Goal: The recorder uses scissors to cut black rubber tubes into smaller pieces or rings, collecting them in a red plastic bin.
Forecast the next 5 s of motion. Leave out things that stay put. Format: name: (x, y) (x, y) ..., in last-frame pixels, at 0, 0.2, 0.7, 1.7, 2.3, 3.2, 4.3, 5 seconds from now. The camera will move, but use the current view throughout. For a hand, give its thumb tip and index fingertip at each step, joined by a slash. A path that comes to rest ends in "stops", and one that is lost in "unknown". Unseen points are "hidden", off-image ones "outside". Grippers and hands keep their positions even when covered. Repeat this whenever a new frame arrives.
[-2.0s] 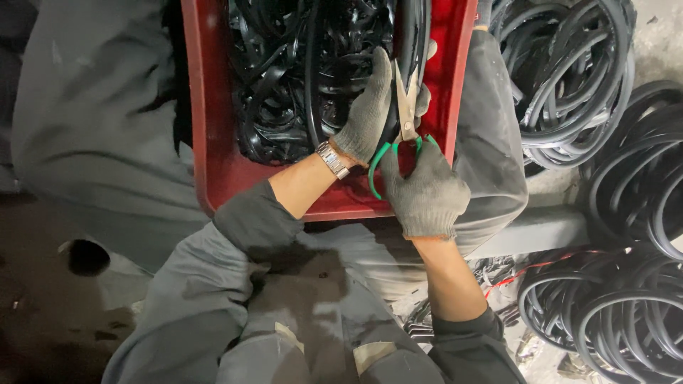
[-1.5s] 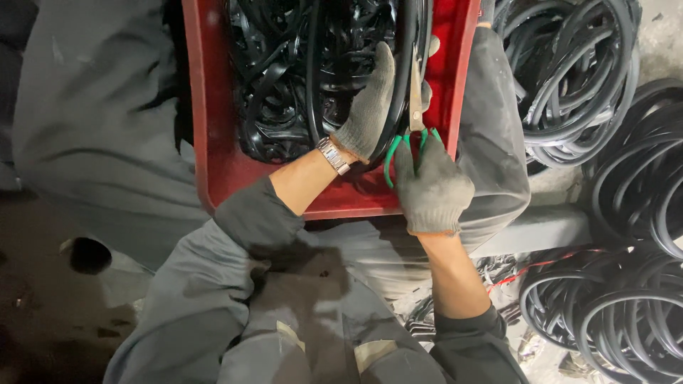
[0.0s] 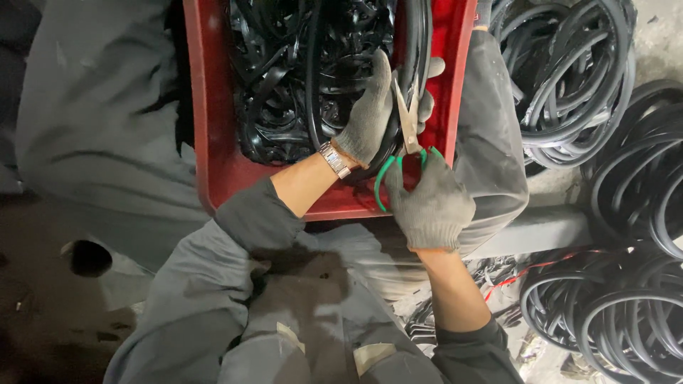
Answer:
green-handled scissors: (411, 143) (411, 131) (420, 109) (434, 122) (418, 123) (346, 155) (396, 104) (360, 162)
black rubber ring: (414, 53) (414, 50) (407, 52) (414, 53) (413, 47) (324, 47) (372, 58) (363, 61)
left hand: (375, 56)/(441, 69) (382, 58)/(439, 67) (384, 54)/(436, 68) (387, 57)/(437, 64) (384, 57)/(436, 61) (309, 1)/outside (357, 28)/outside (356, 32)/outside
right hand: (394, 161)/(422, 157) (393, 151)/(422, 153) (404, 132)/(433, 129) (418, 143)/(435, 147) (404, 147)/(430, 146) (336, 179)/(350, 169) (392, 126)/(388, 128) (347, 185)/(360, 178)

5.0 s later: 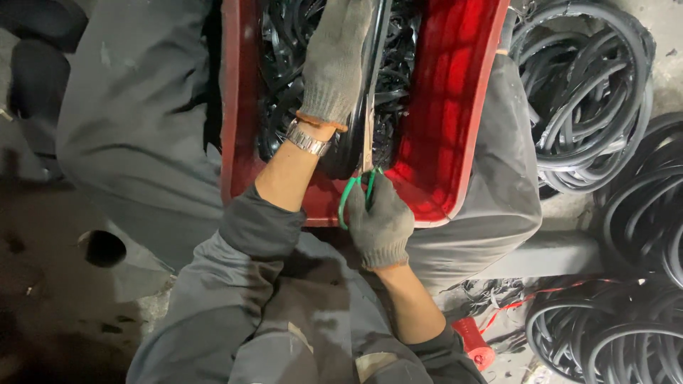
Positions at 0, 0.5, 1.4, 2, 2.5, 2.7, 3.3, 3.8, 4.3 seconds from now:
green-handled scissors: (367, 162) (377, 130) (401, 107) (385, 153) (376, 139) (382, 123) (409, 67) (425, 99) (394, 161)
black rubber ring: (371, 59) (379, 53) (368, 65) (391, 60) (385, 51) (392, 42) (397, 42) (391, 60) (386, 71)
left hand: (364, 30)/outside (371, 18)/outside (349, 1)/(373, 13) (391, 34)/(384, 20) (373, 21)/outside (380, 25)/outside (389, 30)/outside (382, 29)/(395, 40) (376, 33)/(378, 15)
right hand: (354, 185)/(368, 178) (362, 153)/(369, 156) (405, 129)/(391, 143) (379, 178)/(378, 170) (360, 160)/(373, 156) (367, 145)/(378, 151) (404, 86)/(407, 100) (431, 125)/(407, 136) (393, 180)/(380, 182)

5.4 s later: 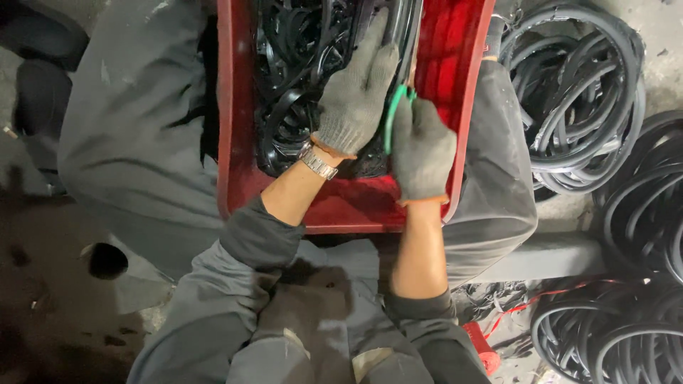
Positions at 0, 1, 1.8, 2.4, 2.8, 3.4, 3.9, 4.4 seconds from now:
green-handled scissors: (410, 81) (367, 149) (386, 103) (404, 46) (421, 26) (417, 144) (391, 164) (468, 150)
black rubber ring: (400, 48) (376, 60) (382, 50) (387, 46) (391, 64) (413, 78) (409, 61) (396, 66)
left hand: (385, 55)/(375, 12) (367, 38)/(356, 1) (379, 40)/outside (383, 34)/outside (374, 53)/(372, 20) (409, 78)/(411, 70) (398, 63)/(390, 25) (390, 50)/(378, 12)
right hand: (396, 101)/(401, 111) (354, 166)/(363, 170) (378, 121)/(381, 142) (405, 58)/(401, 95) (425, 38)/(409, 62) (420, 159)/(398, 170) (384, 182)/(383, 176) (451, 170)/(432, 166)

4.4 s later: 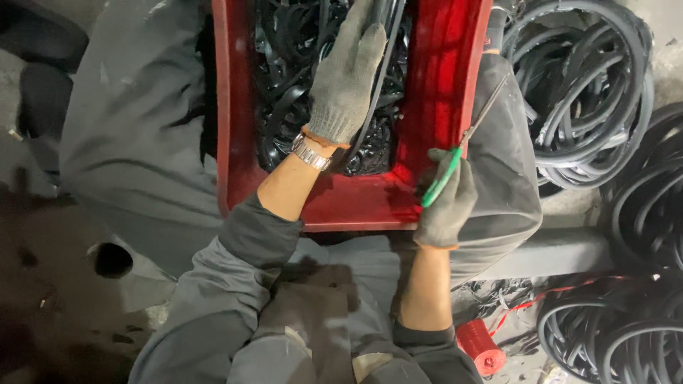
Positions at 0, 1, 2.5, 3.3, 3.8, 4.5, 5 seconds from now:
green-handled scissors: (465, 139) (394, 96) (406, 150) (369, 128) (393, 79) (401, 121) (363, 150)
black rubber ring: (386, 53) (394, 45) (406, 47) (368, 47) (387, 35) (382, 44) (370, 44)
left hand: (379, 37)/outside (385, 35)/outside (395, 60)/(396, 64) (359, 13)/outside (375, 23)/outside (375, 25)/(376, 16) (359, 23)/outside
right hand: (449, 160)/(429, 156) (377, 121)/(381, 127) (400, 169)/(396, 180) (356, 148)/(369, 146) (380, 98)/(392, 116) (401, 143)/(388, 147) (349, 171)/(363, 168)

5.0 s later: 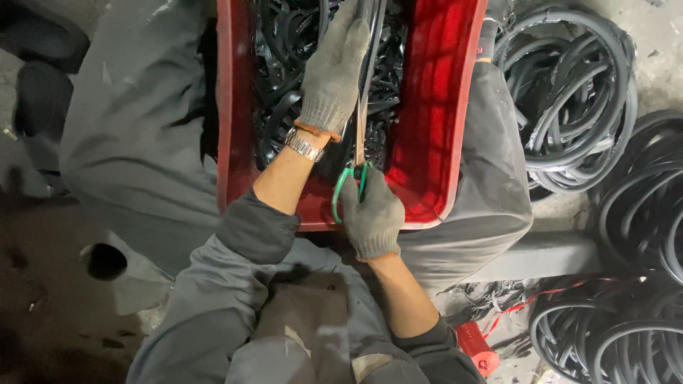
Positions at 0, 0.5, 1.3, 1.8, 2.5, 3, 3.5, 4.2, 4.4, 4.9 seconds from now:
green-handled scissors: (360, 156) (365, 140) (409, 61) (395, 131) (374, 147) (371, 117) (377, 92) (401, 41) (419, 32) (391, 134)
black rubber ring: (370, 53) (373, 50) (400, 45) (381, 76) (386, 61) (378, 53) (378, 45) (384, 38) (400, 49) (374, 70)
left hand: (361, 33)/outside (361, 31)/outside (392, 57)/(381, 17) (375, 43)/(376, 21) (371, 50)/(359, 36) (368, 20)/(363, 12) (368, 24)/outside (374, 30)/(372, 5) (390, 51)/(386, 28) (373, 42)/(381, 20)
right hand: (346, 176)/(358, 174) (351, 158)/(363, 168) (412, 73)/(406, 99) (398, 150)/(375, 153) (363, 165)/(372, 159) (356, 138)/(366, 144) (367, 112)/(373, 128) (400, 63)/(397, 88) (421, 40)/(405, 73) (391, 155)/(369, 165)

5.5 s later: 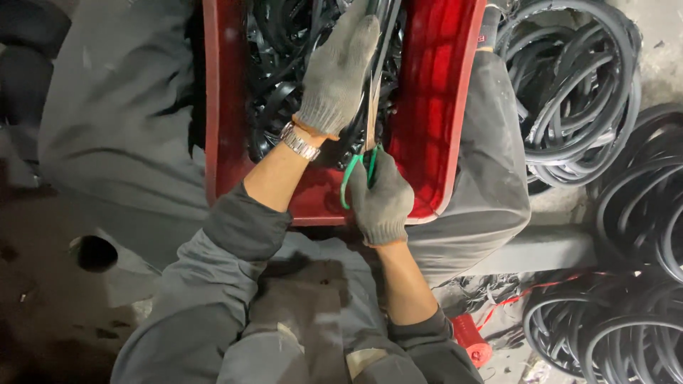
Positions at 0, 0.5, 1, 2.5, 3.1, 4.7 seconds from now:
green-handled scissors: (369, 142) (373, 115) (433, 37) (476, 124) (526, 147) (574, 154)
black rubber ring: (380, 48) (378, 42) (410, 50) hidden (480, 83) (469, 100)
left hand: (370, 34)/outside (368, 32)/outside (393, 49)/(391, 15) unknown
right hand: (355, 162)/(369, 153) (359, 134)/(368, 142) (425, 60)/(420, 80) (473, 130)/(455, 127) (515, 124)/(512, 124) (547, 158)/(513, 161)

